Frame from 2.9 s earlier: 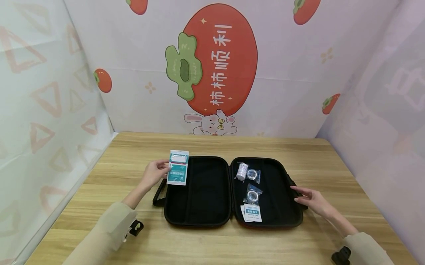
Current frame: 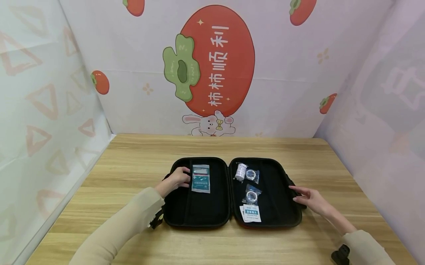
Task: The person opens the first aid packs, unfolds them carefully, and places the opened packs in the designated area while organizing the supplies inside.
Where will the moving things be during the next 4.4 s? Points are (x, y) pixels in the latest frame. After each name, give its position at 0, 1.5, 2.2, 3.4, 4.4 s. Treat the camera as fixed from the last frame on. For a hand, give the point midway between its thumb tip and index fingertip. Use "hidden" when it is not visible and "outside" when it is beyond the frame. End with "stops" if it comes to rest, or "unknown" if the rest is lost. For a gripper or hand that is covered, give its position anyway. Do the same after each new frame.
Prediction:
left hand: (191, 176) (194, 169) (222, 169) (241, 169) (242, 171)

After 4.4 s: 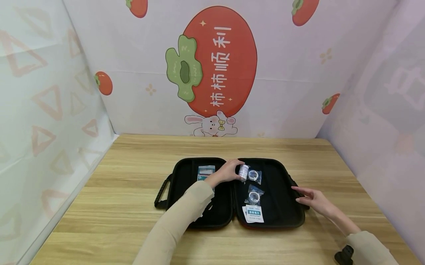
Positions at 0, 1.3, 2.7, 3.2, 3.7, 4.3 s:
wrapped white gauze roll: (244, 172) (233, 176) (193, 188) (182, 191) (182, 196) (185, 201)
left hand: (244, 172) (234, 175) (193, 188) (182, 191) (181, 196) (184, 201)

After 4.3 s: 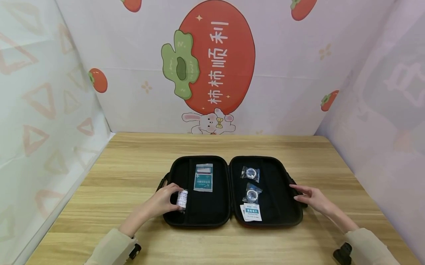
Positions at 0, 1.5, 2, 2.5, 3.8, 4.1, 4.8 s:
wrapped white gauze roll: (182, 200) (187, 203) (187, 203) (196, 203) (201, 205) stops
left hand: (181, 201) (184, 196) (184, 198) (189, 199) (183, 195) (177, 192) (168, 188)
right hand: (294, 192) (294, 192) (294, 192) (294, 192) (293, 184) (287, 175) (264, 170)

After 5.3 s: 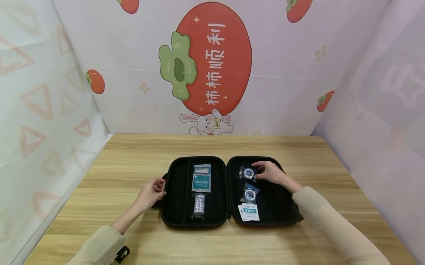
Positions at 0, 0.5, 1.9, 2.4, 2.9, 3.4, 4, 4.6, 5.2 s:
tape roll in clear wrapper: (248, 173) (248, 173) (256, 167) (266, 166) (274, 166) (274, 166) (269, 168) (266, 169) (261, 170)
right hand: (254, 171) (250, 173) (258, 169) (267, 166) (276, 167) (276, 166) (271, 168) (267, 169) (263, 169)

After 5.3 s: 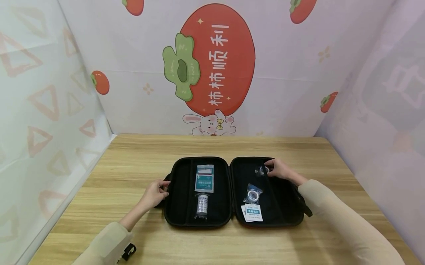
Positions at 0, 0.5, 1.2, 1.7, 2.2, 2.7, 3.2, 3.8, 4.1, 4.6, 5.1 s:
tape roll in clear wrapper: (264, 171) (265, 170) (259, 170) (258, 170) (254, 170) stops
right hand: (264, 169) (270, 170) (265, 169) (265, 169) (266, 168) (265, 168) (266, 169) (264, 172) (259, 178) (255, 185) (252, 190)

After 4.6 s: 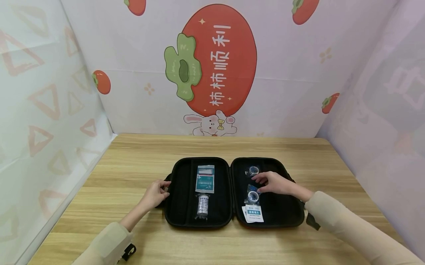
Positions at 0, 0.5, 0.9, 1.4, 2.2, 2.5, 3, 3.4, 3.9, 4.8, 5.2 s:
tape roll in clear wrapper: (253, 196) (253, 196) (253, 196) (253, 196) (256, 196) (258, 194) (262, 190) (266, 187) (275, 180) stops
right hand: (256, 186) (253, 191) (251, 192) (251, 193) (256, 190) (260, 187) (266, 183) (272, 180) (281, 174) stops

